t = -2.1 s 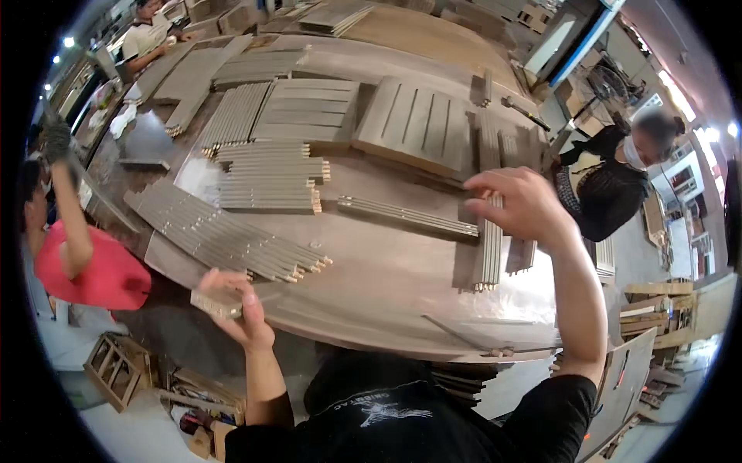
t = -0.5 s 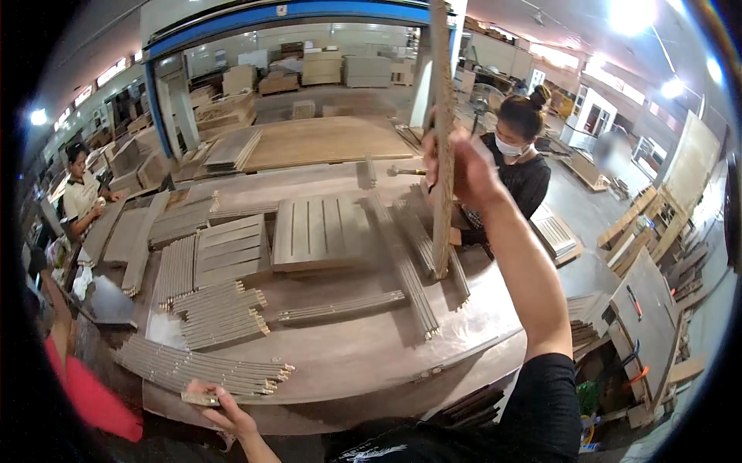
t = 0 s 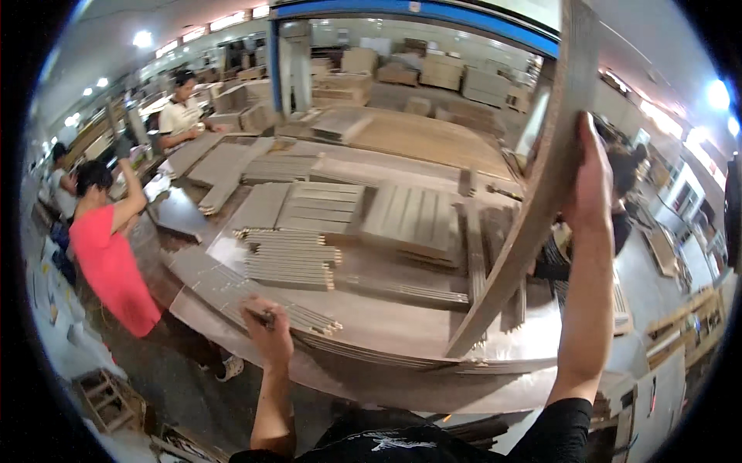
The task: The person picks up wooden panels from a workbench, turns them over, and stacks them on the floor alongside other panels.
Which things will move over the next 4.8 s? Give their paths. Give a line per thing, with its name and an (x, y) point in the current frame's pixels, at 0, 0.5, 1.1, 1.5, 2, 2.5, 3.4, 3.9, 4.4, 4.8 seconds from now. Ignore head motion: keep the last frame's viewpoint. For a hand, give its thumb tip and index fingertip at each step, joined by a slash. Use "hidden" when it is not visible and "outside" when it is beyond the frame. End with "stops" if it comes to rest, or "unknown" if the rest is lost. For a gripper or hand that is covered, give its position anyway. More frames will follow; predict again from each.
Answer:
slotted wooden door panel: (400, 368) (390, 362) (385, 349) (380, 346) (371, 341) (366, 339) (359, 343) (357, 338) (350, 332) (369, 332)
long wooden side rail: (547, 191) (244, 331) (354, 248) (408, 308) (397, 309) (393, 311) (398, 315) (396, 312) (387, 312) (449, 319)
left hand: (278, 309)/(259, 300) (291, 298)/(271, 285) (256, 280)/(280, 287) (265, 269)/(282, 284) (273, 271)/(286, 286) (272, 269)/(283, 287) (268, 268)/(289, 285) (272, 268)/(290, 283) (269, 263)/(285, 282) (273, 253)/(294, 261)
right hand: (584, 120)/(555, 118) (629, 129)/(576, 92) (412, 289)/(403, 213) (393, 321)/(364, 282) (383, 327)/(352, 288) (379, 332)/(349, 294) (371, 330)/(343, 295) (370, 325)/(344, 288) (366, 324)/(336, 288) (368, 310)/(342, 277)

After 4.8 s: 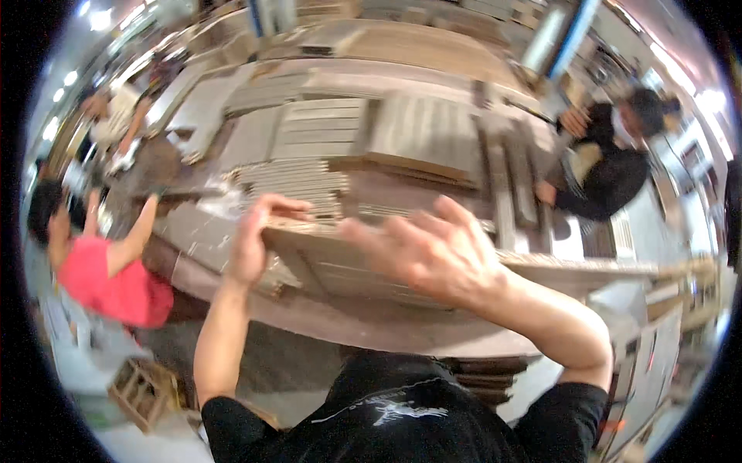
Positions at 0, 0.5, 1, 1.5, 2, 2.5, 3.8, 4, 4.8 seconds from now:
slotted wooden door panel: (400, 292) (502, 298) (505, 288) (503, 286) (505, 288) (507, 292) (487, 312) (558, 282) (554, 201)
long wooden side rail: (487, 260) (516, 264) (533, 258) (518, 254) (517, 241) (513, 244) (505, 272) (564, 222) (322, 134)
left hand: (264, 205)/(293, 207) (442, 271)/(440, 240) (490, 273)/(489, 246) (486, 267)/(485, 240) (473, 257)/(478, 234) (475, 262)/(472, 229) (529, 311)/(538, 281) (576, 317)/(595, 272) (333, 194)/(343, 147)
right hand: (401, 270)/(363, 231) (498, 306)/(529, 292) (479, 294)/(516, 277) (481, 292)/(526, 275) (547, 276)/(567, 262) (549, 197)/(556, 165) (518, 324)/(512, 317) (564, 303)/(549, 282) (643, 263)/(638, 229)

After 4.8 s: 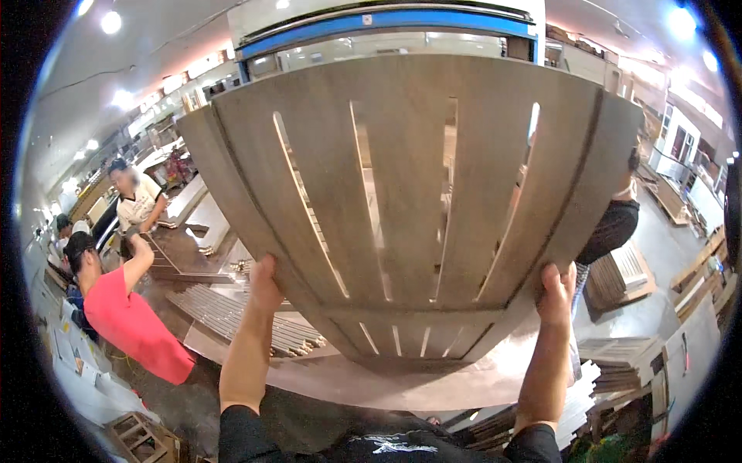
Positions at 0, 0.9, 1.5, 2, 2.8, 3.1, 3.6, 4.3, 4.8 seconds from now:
slotted wooden door panel: (412, 243) (311, 232) (272, 240) (339, 239) (336, 250) (296, 263) (299, 268) (335, 279) (251, 301)
long wooden side rail: (249, 220) (191, 233) (186, 186) (206, 224) (519, 285) (472, 312) (477, 308) (535, 313) (400, 404)
wooden end rail: hidden hidden (407, 297) (403, 257) outside (263, 40) (273, 36) (264, 46) (267, 40)
left hand: (273, 258)/(284, 234) (185, 226)/(198, 216) (194, 220)/(206, 208) (198, 236)/(213, 220) (162, 111)/(208, 92) (124, 104)/(191, 73) (131, 80)/(178, 49) (121, 94)/(137, 76) (89, 130)/(97, 90)
right hand: (546, 269)/(540, 243) (472, 279)/(463, 275) (424, 312)/(425, 300) (408, 329)/(409, 313) outside outside (449, 11)/outside outside (631, 18)/(632, 6)

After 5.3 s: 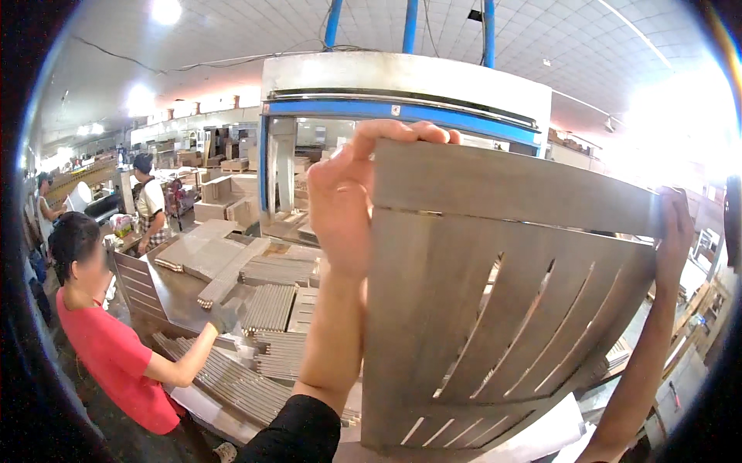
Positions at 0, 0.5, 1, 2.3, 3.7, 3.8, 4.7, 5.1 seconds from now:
slotted wooden door panel: (493, 347) (568, 352) (581, 347) (508, 333) (503, 385) (506, 396) hidden hidden
long wooden side rail: (597, 353) (627, 361) (627, 343) (614, 333) (632, 406) (639, 416) hidden hidden
wooden end rail: (522, 188) (607, 200) (599, 195) (521, 191) (567, 193) (580, 213) hidden hidden
left hand: (328, 144)/(407, 118) (618, 189)/(568, 158) (635, 193)/(579, 187) (372, 131)/(421, 138) (363, 401)/(370, 386) (369, 411)/(375, 395) unknown
right hand: (668, 204)/(663, 191) (647, 252)/(637, 243) (660, 231)/(640, 215) (673, 222)/(661, 197) (592, 429)/(593, 417) (603, 438)/(606, 424) unknown

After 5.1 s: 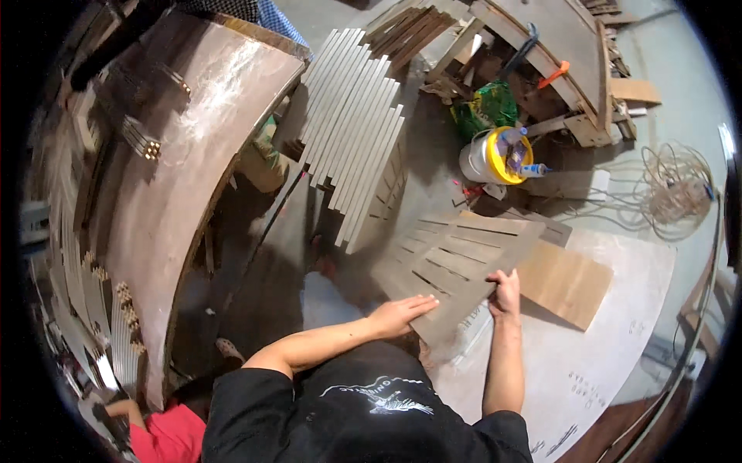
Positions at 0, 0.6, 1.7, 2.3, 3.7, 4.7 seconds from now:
slotted wooden door panel: (452, 266) (435, 206) hidden hidden hidden hidden
long wooden side rail: (481, 222) (434, 171) hidden hidden hidden hidden
wooden end rail: (487, 284) (460, 188) hidden hidden hidden hidden
short wooden rail with dowels: hidden hidden (108, 305) (108, 305) (73, 245) (108, 294)
left hand: (415, 324)/(436, 302) (385, 304)/(377, 299) (215, 288)/(214, 281) (161, 270)/(163, 267) (100, 241)/(91, 229) (114, 319)/(107, 315)
right hand: (493, 273)/(499, 261) (443, 204)/(452, 189) (236, 222)/(234, 218) (136, 182)/(140, 191) (92, 206)/(98, 195) (138, 186)/(143, 191)

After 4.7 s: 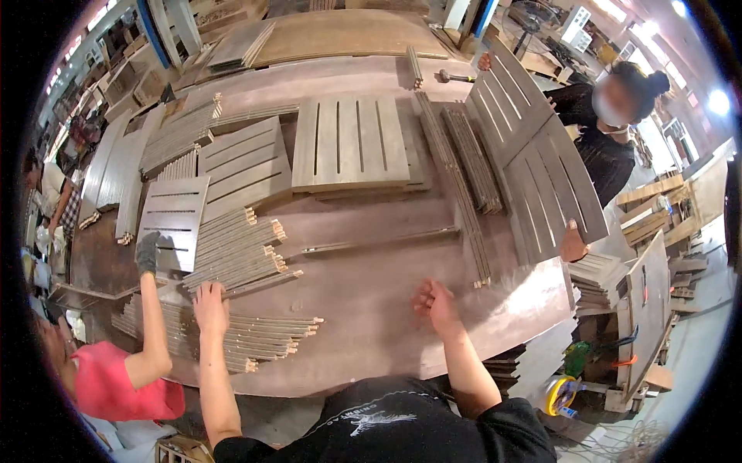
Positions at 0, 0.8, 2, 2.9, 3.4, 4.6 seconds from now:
short wooden rail with dowels: (255, 285) (241, 292) stops
long wooden side rail: (458, 185) (458, 185) (462, 182) (578, 239) (576, 352) (440, 182)
left hand: (227, 303)/(224, 291) (307, 309)/(303, 300) (322, 314)/(320, 305) (327, 257)/(322, 239) (312, 263)/(309, 249) (318, 298)/(314, 292)
right hand: (434, 281)/(423, 282) (483, 255)/(466, 251) (482, 257)/(467, 252) (701, 351)/(713, 303) unknown

